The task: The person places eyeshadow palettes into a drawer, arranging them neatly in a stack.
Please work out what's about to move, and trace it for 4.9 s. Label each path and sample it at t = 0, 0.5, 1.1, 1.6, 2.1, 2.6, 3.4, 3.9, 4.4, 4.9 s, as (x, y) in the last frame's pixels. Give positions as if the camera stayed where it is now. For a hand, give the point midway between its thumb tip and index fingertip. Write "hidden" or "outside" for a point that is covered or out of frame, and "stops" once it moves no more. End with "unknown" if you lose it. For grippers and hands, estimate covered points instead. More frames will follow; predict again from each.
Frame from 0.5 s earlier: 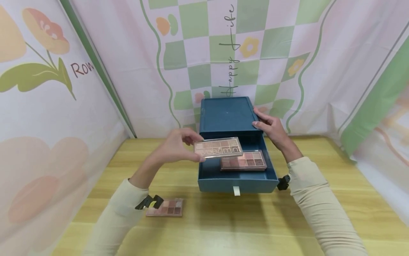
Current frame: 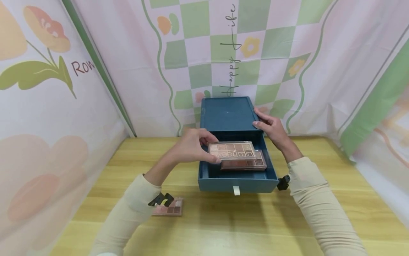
beige eyeshadow palette with lettered lid: (231, 150) (240, 154) (243, 154) stops
left hand: (227, 152) (235, 154) (238, 155) (239, 156) (238, 151) (223, 150) (192, 165) (173, 183) (162, 198) (167, 207)

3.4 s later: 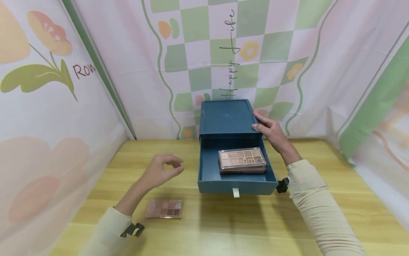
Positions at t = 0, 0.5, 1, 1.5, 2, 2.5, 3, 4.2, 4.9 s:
pink and brown eyeshadow palette: (164, 209) (164, 209) (164, 209) (165, 210) (165, 210) (165, 210) (165, 205) (162, 182) (171, 165)
left hand: (192, 167) (173, 185) (162, 200) (167, 209) (166, 211) (164, 212) (163, 207) (158, 187) (166, 171)

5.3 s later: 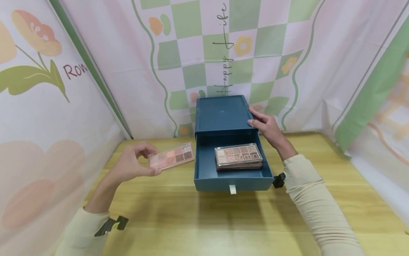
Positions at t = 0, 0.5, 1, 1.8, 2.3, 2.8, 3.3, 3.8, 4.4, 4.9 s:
pink and brown eyeshadow palette: (171, 157) (189, 152) (210, 149) (235, 150) (239, 150) stops
left hand: (168, 164) (185, 157) (207, 153) (231, 152) (236, 152) (228, 146) (219, 159) (229, 196) (244, 207) (249, 189)

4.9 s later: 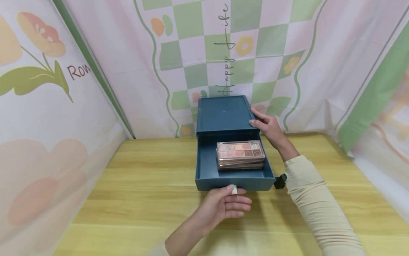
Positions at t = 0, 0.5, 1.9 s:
blue drawer with white pull tab: (235, 165) (234, 164) (230, 143)
left hand: (251, 190) (252, 190) (246, 162)

